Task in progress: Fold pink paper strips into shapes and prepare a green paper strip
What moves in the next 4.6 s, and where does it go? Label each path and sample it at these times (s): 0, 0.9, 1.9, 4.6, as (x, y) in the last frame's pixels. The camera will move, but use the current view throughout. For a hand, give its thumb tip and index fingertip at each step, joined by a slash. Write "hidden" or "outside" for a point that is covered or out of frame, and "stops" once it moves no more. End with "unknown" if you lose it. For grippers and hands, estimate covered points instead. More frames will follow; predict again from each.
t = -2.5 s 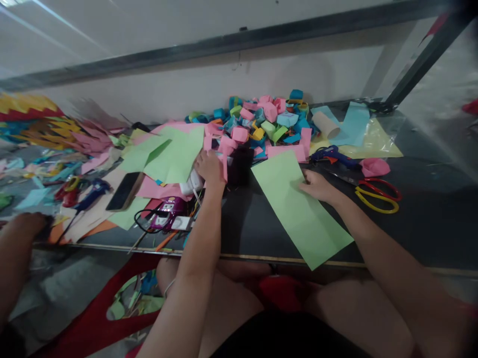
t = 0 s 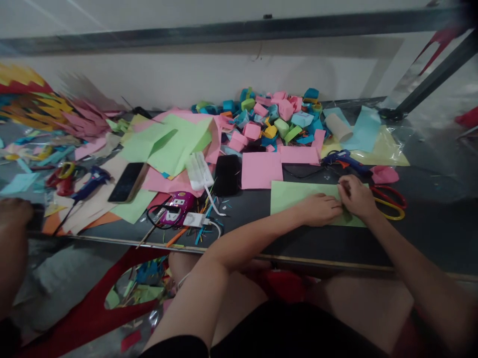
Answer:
long light green paper sheet: (314, 203) (315, 202) (317, 203) (327, 202)
large pink paper sheet: (261, 170) (261, 170) (261, 170) (375, 148)
left hand: (335, 213)/(337, 211) (336, 223)/(347, 211) (334, 220)/(344, 211) (337, 222)/(349, 213)
right hand: (339, 186)/(338, 182) (343, 187)/(338, 186) (343, 191)/(338, 195) (392, 141)/(425, 131)

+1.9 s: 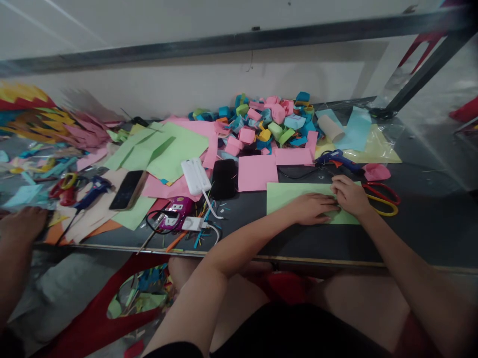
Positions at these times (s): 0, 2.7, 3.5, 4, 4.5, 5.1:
long light green paper sheet: (312, 203) (320, 201) (317, 203) (311, 202) (325, 199) (319, 199)
large pink paper sheet: (258, 173) (366, 147) stops
small pink paper rectangle: (294, 156) (294, 156) (285, 142) (270, 139) (276, 185) (292, 182)
left hand: (328, 219)/(338, 210) (332, 221)/(343, 211) (333, 221)/(344, 211) (332, 221)/(344, 210) (332, 218)/(335, 211) (331, 218)/(326, 219)
right hand: (336, 190)/(332, 194) (381, 140)/(412, 129) (290, 140)/(292, 141) (272, 129)/(275, 129) (281, 183)/(285, 187) (299, 176)/(305, 184)

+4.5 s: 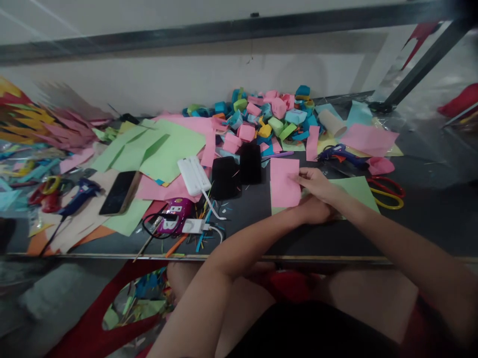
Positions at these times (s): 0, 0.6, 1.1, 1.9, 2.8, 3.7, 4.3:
long light green paper sheet: (332, 195) (326, 195) (330, 203) (330, 203) (330, 203) (306, 203) (297, 207)
small pink paper rectangle: (285, 182) (298, 179) (304, 181) (303, 184) hidden (258, 161) (258, 161)
narrow pink paper strip: hidden hidden (296, 165) (272, 118) (275, 163) (318, 168) (322, 198)
left hand: (337, 214)/(340, 207) (337, 214)/(331, 215) (289, 154)/(287, 166) (256, 104)/(255, 110) (278, 160)/(276, 162) (290, 201)/(282, 179) (319, 174)/(317, 178)
right hand: (286, 180)/(289, 184) (303, 173)/(310, 181) (306, 168)/(305, 170) (302, 174)/(304, 179) (302, 165)/(293, 159) (326, 165)/(323, 172) (325, 193)/(323, 196)

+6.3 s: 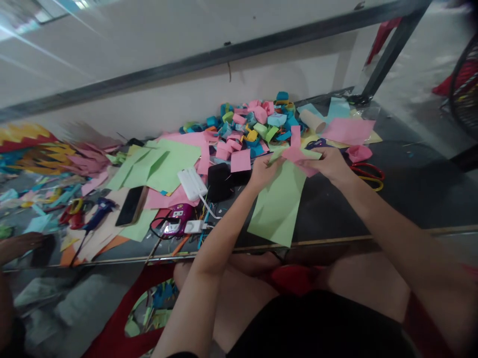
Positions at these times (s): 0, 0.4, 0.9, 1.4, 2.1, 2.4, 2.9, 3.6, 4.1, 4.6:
long light green paper sheet: (281, 197) (300, 141) (281, 176) (279, 157) (282, 150) (279, 154) (281, 154) stops
narrow pink paper strip: (299, 159) hidden hidden hidden hidden (288, 175) (291, 169) (290, 169) (290, 168) (291, 177)
left hand: (285, 154)/(283, 162) (274, 153)/(288, 147) (263, 176)/(274, 170) (288, 193)/(286, 188) (281, 181)/(285, 179) (281, 173)/(279, 177) (280, 168)/(275, 174) (282, 168)/(274, 174) (278, 165)/(273, 175) (282, 175)/(276, 181)
right hand: (295, 159)/(301, 155) (335, 159)/(316, 152) (311, 194)/(302, 199) (294, 183)/(295, 186) (292, 182)/(292, 184) (295, 172)/(297, 176) (297, 168)/(299, 163) (298, 167)/(298, 167) (298, 167)/(299, 167) (302, 173)/(301, 171)

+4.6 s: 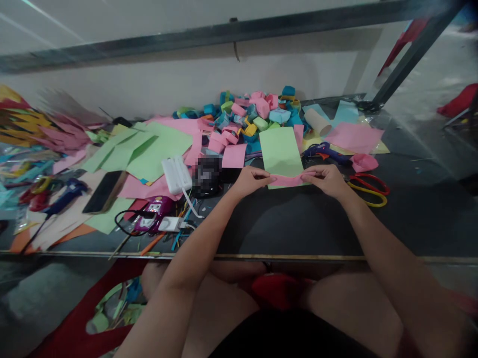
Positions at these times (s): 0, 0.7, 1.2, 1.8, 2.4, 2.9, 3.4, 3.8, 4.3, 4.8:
narrow pink paper strip: (288, 181) (287, 182) (288, 183) (288, 183) (289, 182) (289, 179) (288, 184) (288, 189) stops
left hand: (278, 178)/(271, 183) (242, 177)/(226, 166) (253, 169)/(238, 157) (249, 179)/(231, 165) (280, 176)/(281, 172) (278, 174)/(272, 184) (276, 181)/(271, 190) (274, 187)/(275, 190) stops
right hand: (300, 177)/(299, 176) (296, 179)/(296, 176) (297, 179)/(296, 178) (297, 179)/(296, 178) (297, 178)/(296, 178) (298, 176)/(296, 175) (298, 180)/(297, 180) (301, 186)/(298, 187) stops

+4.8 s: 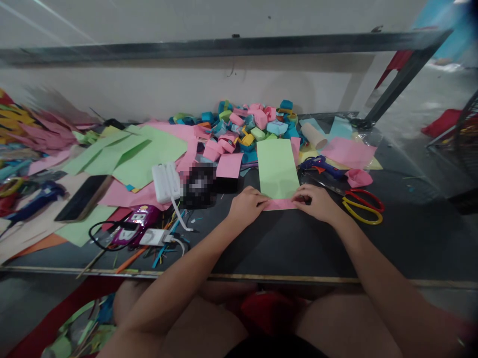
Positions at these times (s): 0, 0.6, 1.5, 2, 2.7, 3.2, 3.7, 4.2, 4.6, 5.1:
left hand: (266, 200)/(270, 199) (269, 219)/(275, 206) (272, 228)/(274, 209) (265, 222)/(268, 206) (202, 198)/(199, 192) (211, 188)/(204, 178) (288, 223)/(274, 200) (286, 229)/(272, 200) (289, 212)/(277, 195) (287, 217)/(277, 196)
right hand: (295, 201)/(291, 203) (298, 210)/(286, 205) (281, 223)/(279, 205) (278, 217)/(267, 201) (278, 217)/(266, 200) (278, 217)/(268, 200) (279, 218)/(268, 199) (297, 221)/(291, 198) (296, 214)/(291, 199) (288, 218)/(276, 200)

